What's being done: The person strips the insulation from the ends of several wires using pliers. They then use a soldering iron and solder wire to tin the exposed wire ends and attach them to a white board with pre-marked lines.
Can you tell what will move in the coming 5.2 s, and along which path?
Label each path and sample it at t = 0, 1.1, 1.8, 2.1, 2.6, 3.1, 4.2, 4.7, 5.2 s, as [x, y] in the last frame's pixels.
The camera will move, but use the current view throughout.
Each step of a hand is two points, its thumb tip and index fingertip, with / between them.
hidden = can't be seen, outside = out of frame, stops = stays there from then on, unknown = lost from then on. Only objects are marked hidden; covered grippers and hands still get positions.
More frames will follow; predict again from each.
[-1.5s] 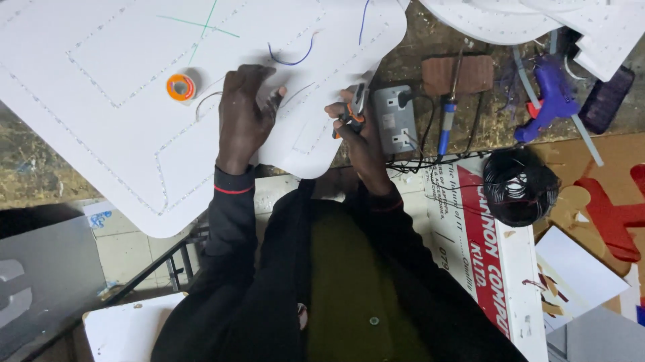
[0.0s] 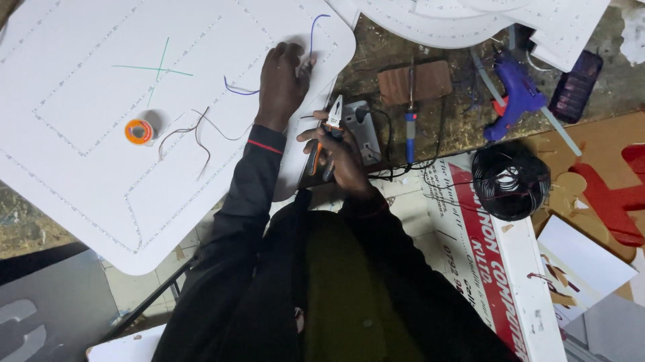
orange and black pliers: [329, 131] [291, 110] [289, 113] [290, 112] [275, 115] [301, 122] [280, 134] [281, 128] [302, 129]
short blue wire: [312, 35] [220, 98] [229, 132] [229, 129] [217, 101] [198, 91] [219, 141] [227, 127] [222, 99]
left hand: [308, 61]/[303, 55] [271, 106]/[268, 102] [273, 117]/[275, 117] [272, 120]/[273, 118] [229, 111]/[251, 111] [212, 96]/[227, 92] [230, 134]/[256, 124] [227, 123]/[246, 112] [225, 99]/[239, 93]
right hand: [321, 127]/[314, 116] [272, 122]/[277, 100] [276, 122]/[278, 105] [274, 123]/[277, 106] [264, 135]/[263, 127] [291, 117]/[300, 103] [269, 145]/[265, 115] [266, 132]/[266, 125] [283, 106]/[285, 111]

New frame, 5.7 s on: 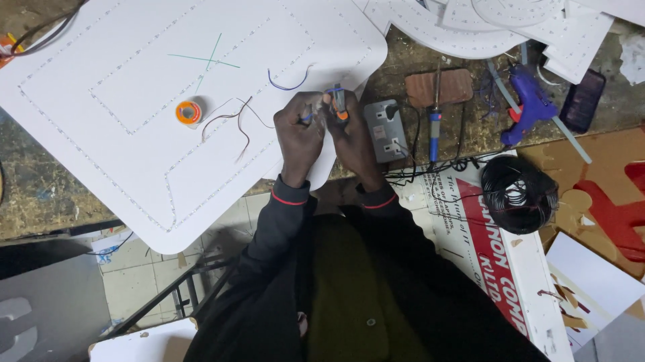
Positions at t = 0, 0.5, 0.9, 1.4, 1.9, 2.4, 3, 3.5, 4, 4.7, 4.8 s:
orange and black pliers: [341, 105] [346, 110] [339, 114] [338, 108] [330, 111] [320, 114] [334, 127] [358, 108] [382, 81] stops
short blue wire: [314, 107] [339, 121] [327, 128] [320, 105] hidden [263, 92] [247, 76] [324, 72] [361, 78] [365, 76] [340, 79]
left hand: [325, 99]/[327, 100] [331, 116]/[338, 106] [324, 117]/[329, 113] [322, 105]/[301, 97] [318, 109]/[323, 124] [289, 89]/[307, 91] [263, 87]/[278, 87] [309, 93]/[318, 92] [321, 101]/[330, 101] [347, 110]/[357, 113] [337, 110]/[346, 112]
right hand: [323, 105]/[328, 91] [336, 111]/[340, 97] [331, 117]/[337, 93] [323, 124]/[328, 112] [306, 130]/[313, 116] [307, 120]/[305, 115] [318, 127]/[326, 108] [349, 91]/[364, 79] [381, 78]/[409, 52] [354, 133]/[349, 121] [347, 139]/[341, 131]

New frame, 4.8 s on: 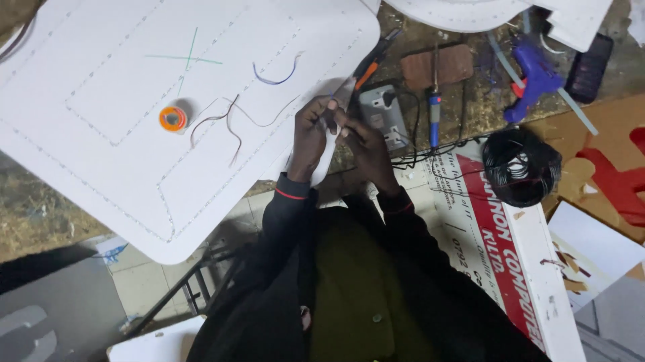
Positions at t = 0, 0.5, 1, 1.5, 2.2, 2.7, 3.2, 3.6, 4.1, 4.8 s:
orange and black pliers: [375, 59] [375, 59] [375, 59] [373, 65] [394, 0] [317, 59] [308, 70] [310, 82] [308, 90] [310, 94]
short blue wire: [336, 94] [262, 135] [236, 85] [265, 59] stops
short blue wire: [276, 82] [276, 82] [276, 82] [276, 82] [269, 71] [278, 64] [276, 81] [272, 82] [268, 83] [263, 86]
left hand: [331, 101]/[341, 102] [269, 110]/[275, 102] [256, 123]/[257, 118] [248, 90]/[258, 81] [250, 72]/[253, 69] [265, 61]/[268, 56] [294, 84]/[295, 75] [294, 99]/[299, 92] [284, 108]/[293, 93] [284, 105]/[292, 102]
right hand: [344, 131]/[337, 122] [303, 140]/[297, 140] [283, 98]/[279, 89] [372, 44]/[387, 21] [398, 19]/outside [299, 60]/[288, 48] [283, 66]/[286, 60] [290, 66]/[288, 64] [289, 71]/[294, 70] [282, 71]/[307, 82]

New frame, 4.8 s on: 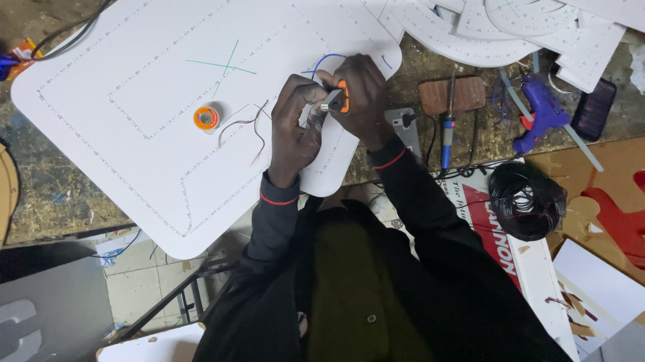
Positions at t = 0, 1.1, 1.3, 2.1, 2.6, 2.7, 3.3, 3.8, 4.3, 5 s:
orange and black pliers: [338, 98] [341, 130] [342, 137] [334, 152] [339, 146] [338, 146] [338, 144] [332, 141] [315, 113] [424, 58]
short blue wire: [310, 73] [304, 99] [303, 124] [319, 139] [327, 133] [327, 133] [326, 133] [321, 131] [290, 107] [298, 110]
short brown wire: [257, 133] [257, 133] [257, 133] [257, 133] [263, 100] [261, 102] [264, 110] [260, 99] [261, 86] [254, 103]
left hand: [317, 101]/[324, 100] [274, 113]/[278, 107] [293, 123]/[297, 122] [314, 132]/[316, 131] [262, 101]/[258, 91] [260, 105]/[261, 95] [259, 110]/[263, 109] [249, 102]/[259, 102] [269, 89]/[261, 76] [361, 114]/[365, 107]
right hand: [316, 74]/[337, 86] [323, 121]/[315, 114] [323, 132]/[317, 129] [323, 141]/[324, 139] [326, 140]/[337, 146] [325, 141]/[336, 147] [323, 139]/[328, 141] [320, 137]/[332, 146] [304, 114]/[302, 89] [415, 62]/[449, 39]

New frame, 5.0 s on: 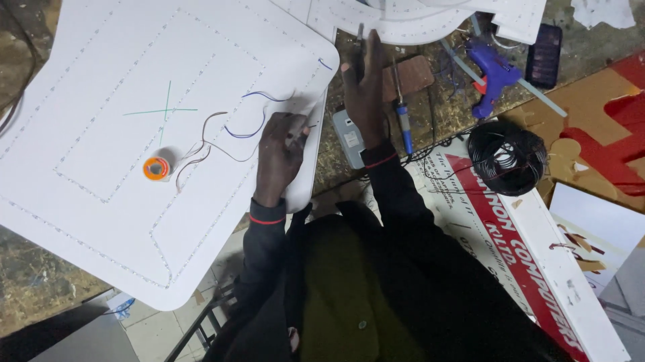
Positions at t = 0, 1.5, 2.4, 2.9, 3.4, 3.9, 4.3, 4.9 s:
blue-handled soldering iron: [401, 111] [394, 89] [324, 123] [301, 140] [242, 150] [247, 151] [255, 147] [254, 140]
left hand: [303, 129]/[306, 121] [325, 101]/[334, 96] [227, 164]/[227, 168] [241, 183]/[239, 189] [249, 184]/[247, 180] [247, 187]/[247, 183] [245, 187]/[243, 184] [226, 185]/[222, 189]
right hand: [346, 63]/[373, 31] [400, 114]/[389, 113] [351, 155]/[338, 133] [325, 172]/[312, 164] [251, 184]/[247, 181] [250, 183]/[247, 182] [255, 182]/[256, 180] [260, 178]/[252, 167]

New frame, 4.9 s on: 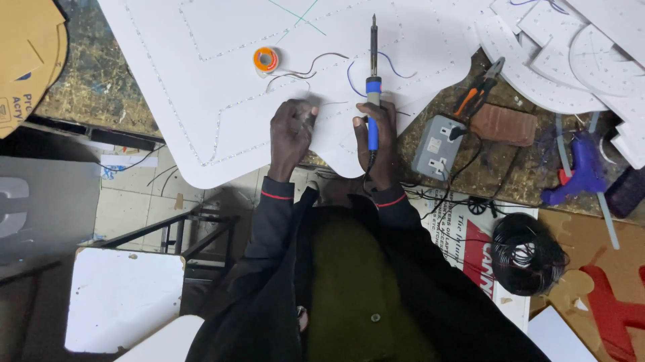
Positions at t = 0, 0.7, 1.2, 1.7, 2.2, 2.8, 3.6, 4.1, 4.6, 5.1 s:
blue-handled soldering iron: [374, 85] [357, 95] [354, 98] [357, 71] [279, 26] [321, 12] [345, 55] [395, 48] [384, 50] [330, 42]
orange solder spool: [266, 59] [266, 59] [266, 59] [266, 59] [266, 61] [311, 42] [332, 94] [373, 81] [347, 94] [350, 94]
left hand: [317, 109]/[309, 111] [333, 125]/[326, 126] [329, 129]/[327, 125] [314, 126]/[310, 122] [284, 109]/[287, 114] [276, 111]/[280, 113] [237, 108]/[241, 106] [280, 109]/[280, 108] [257, 106]/[258, 107] [269, 107]/[272, 107]
right hand: [359, 119]/[359, 105] [342, 123]/[341, 117] [341, 125]/[339, 119] [337, 103]/[337, 91] [268, 80]/[269, 57] [298, 47]/[309, 27] [327, 106]/[327, 78] [369, 87]/[375, 61] [357, 84]/[362, 72] [308, 85]/[310, 70]

